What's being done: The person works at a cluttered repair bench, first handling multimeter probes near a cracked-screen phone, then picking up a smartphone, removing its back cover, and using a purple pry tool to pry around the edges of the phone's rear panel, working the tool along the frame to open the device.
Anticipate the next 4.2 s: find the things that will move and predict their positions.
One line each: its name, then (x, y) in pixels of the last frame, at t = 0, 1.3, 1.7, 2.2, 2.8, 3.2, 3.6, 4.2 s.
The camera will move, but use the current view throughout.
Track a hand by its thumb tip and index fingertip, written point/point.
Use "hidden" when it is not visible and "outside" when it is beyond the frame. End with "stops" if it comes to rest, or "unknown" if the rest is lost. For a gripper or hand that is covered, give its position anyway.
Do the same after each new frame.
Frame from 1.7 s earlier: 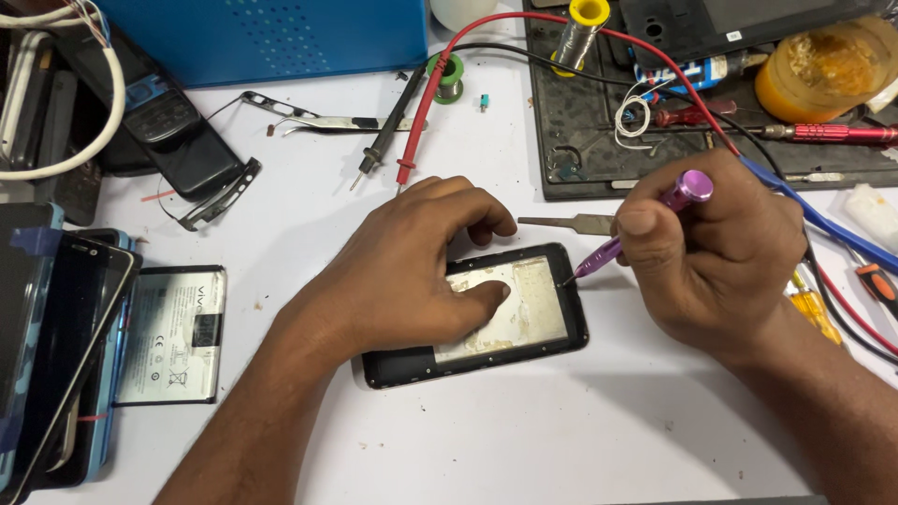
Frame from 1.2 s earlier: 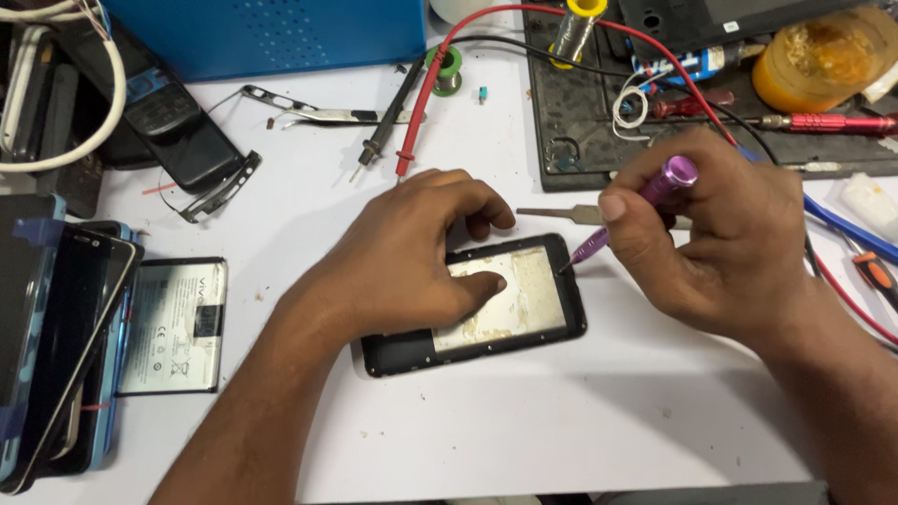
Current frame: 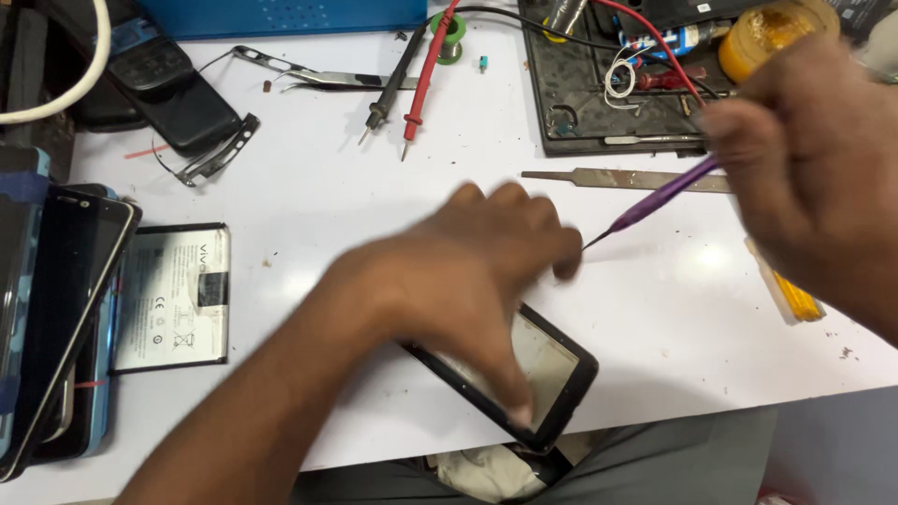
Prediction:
black smartphone with open back: (488, 353) (486, 274) (487, 279) (487, 298) (484, 295) (487, 282) stops
purple precision screwdriver: (673, 188) (665, 222) (647, 225) (646, 279) (640, 245) (595, 245) (600, 246) (586, 243)
left hand: (509, 401)/(556, 276) (546, 334)/(555, 217) (550, 337)/(554, 226) (548, 361)/(556, 253) (547, 331)/(555, 237) (597, 275)/(595, 269) (593, 270)/(601, 257) (586, 266)/(593, 256)
right hand: (716, 134)/(752, 140) (664, 226)/(676, 202) (631, 239)/(659, 199) (645, 317)/(684, 286) (619, 279)/(642, 225) (622, 248)/(615, 201) (642, 254)/(635, 217) (657, 252)/(631, 218)

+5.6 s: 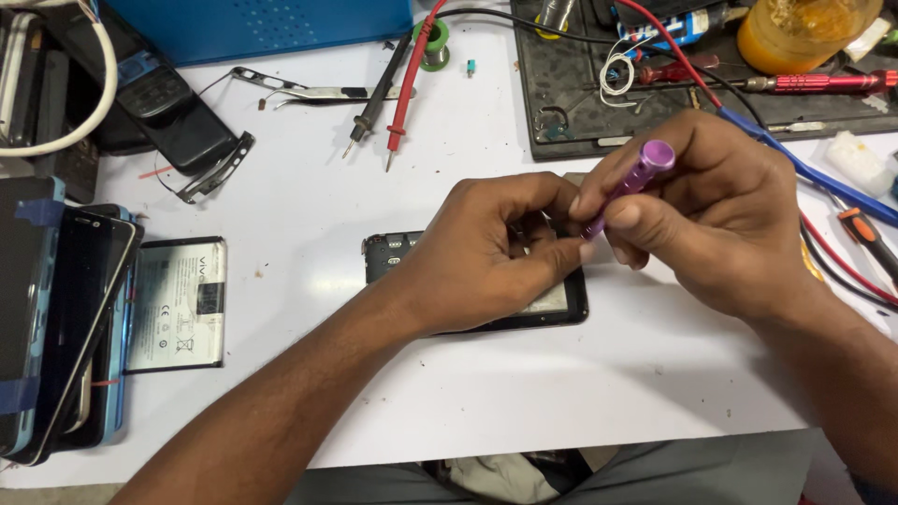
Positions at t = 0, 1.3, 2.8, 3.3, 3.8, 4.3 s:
purple precision screwdriver: (619, 199) (612, 202) (620, 182) (672, 139) (736, 84) (623, 108)
left hand: (583, 249)/(588, 226) (580, 251)/(580, 229) (558, 248)/(578, 226) (572, 240)/(570, 205) (514, 177)/(510, 177) (497, 165)/(492, 151)
right hand: (622, 203)/(623, 185) (631, 202)/(593, 195) (632, 191)/(611, 171) (692, 142)/(675, 121) (763, 75)/(750, 80) (638, 127)/(622, 143)

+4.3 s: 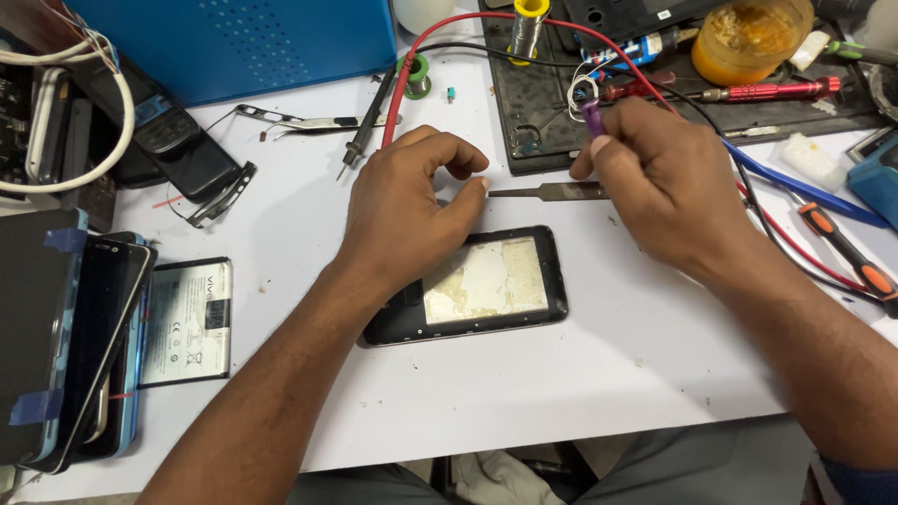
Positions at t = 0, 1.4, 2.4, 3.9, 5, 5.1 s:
purple precision screwdriver: (593, 126) (618, 135) (667, 134) (711, 66) (560, 90) (556, 92)
left hand: (481, 184)/(476, 171) (486, 194)/(483, 180) (504, 204)/(502, 189) (488, 163)/(485, 152) stops
right hand: (608, 143)/(596, 159) (626, 116)/(638, 122) (658, 109)/(662, 120) (676, 78)/(696, 80) (550, 110)/(552, 96) (549, 113)/(552, 96)

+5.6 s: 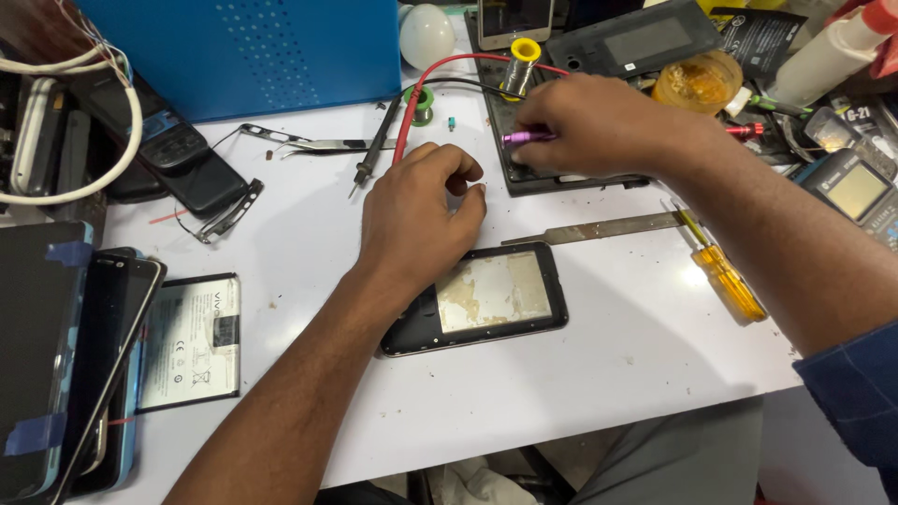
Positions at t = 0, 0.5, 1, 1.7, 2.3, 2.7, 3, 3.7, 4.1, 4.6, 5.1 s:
purple precision screwdriver: (542, 136) (554, 91) (558, 76) (649, 137) (565, 211) (559, 214) (556, 216) (542, 209) (549, 215) (555, 206) (531, 211)
left hand: (474, 195)/(473, 183) (478, 191)/(474, 181) (481, 192)/(476, 183) (504, 226)/(497, 205) (472, 273)/(481, 248) (481, 285)/(485, 251) (486, 279)/(494, 244) (531, 251)/(530, 240) (538, 243)/(549, 213) (538, 242)/(545, 226) (539, 241)/(544, 227)
right hand: (528, 156)/(535, 140) (529, 106)/(538, 86) (527, 91)/(536, 76) (688, 82)/(628, 123) (543, 199)/(558, 191) (539, 202)/(553, 195) (532, 207)/(552, 202) (545, 169)/(576, 173) (556, 198)/(599, 186) (553, 221)/(586, 186) (576, 218)/(549, 202)

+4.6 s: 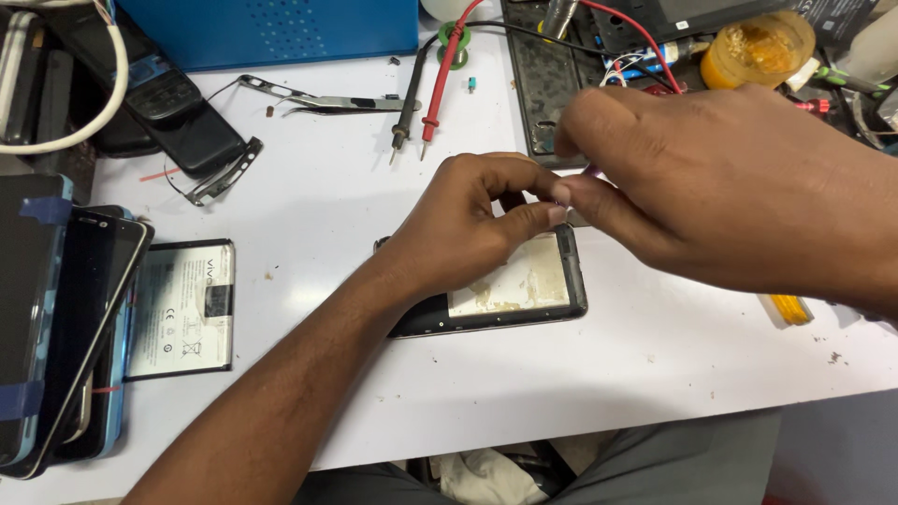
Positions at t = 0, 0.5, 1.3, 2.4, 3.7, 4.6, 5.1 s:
purple precision screwdriver: (584, 180) (557, 184) (571, 184) (567, 171) (556, 182) (551, 178) (551, 147)
left hand: (562, 219)/(570, 201) (563, 218)/(569, 202) (550, 217)/(566, 201) (562, 221)/(534, 209) (555, 224)/(540, 201) (553, 220)/(544, 201) (550, 197)/(555, 182)
right hand: (581, 196)/(622, 158) (607, 195)/(577, 175) (580, 214)/(577, 165) (621, 200)/(606, 148) (576, 179)/(575, 162) (564, 181)/(588, 144) (601, 148)/(587, 84)

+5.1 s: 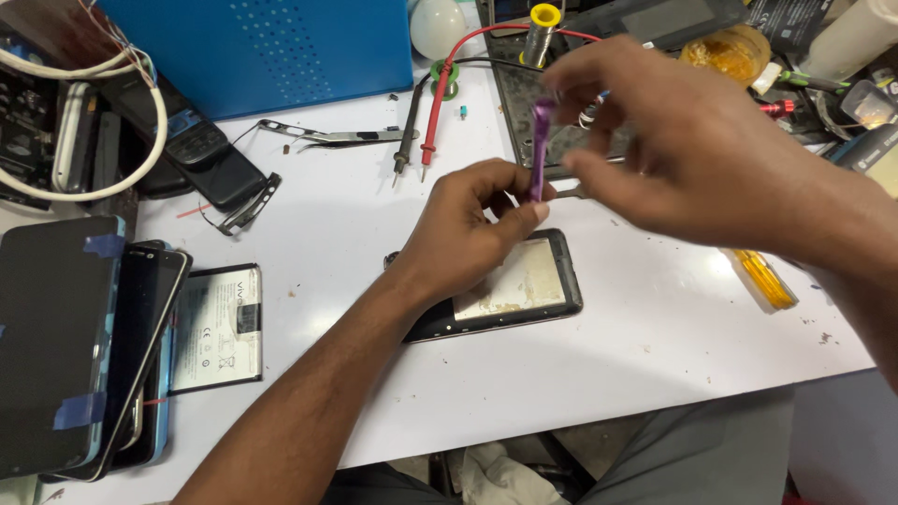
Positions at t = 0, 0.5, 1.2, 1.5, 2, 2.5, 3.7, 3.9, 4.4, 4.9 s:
purple precision screwdriver: (539, 166) (483, 129) (487, 126) (489, 123) (492, 125) (501, 124) (584, 189) (608, 192) (628, 197) (547, 227)
left hand: (541, 211)/(546, 197) (504, 167)/(510, 167) (507, 165)/(513, 164) (510, 162)/(515, 162) (511, 163)/(517, 162) (520, 164)/(529, 156) (566, 232)/(570, 202) (534, 240)/(555, 200) (451, 233)/(467, 203) (447, 286)/(453, 250)
right hand: (581, 163)/(562, 108) (537, 239)/(532, 222) (536, 237)/(545, 223) (541, 234)/(532, 217) (541, 237)/(547, 223) (564, 79)/(574, 66) (566, 171)/(585, 157) (606, 159)/(622, 153) (662, 174)/(655, 164) (573, 216)/(574, 198)

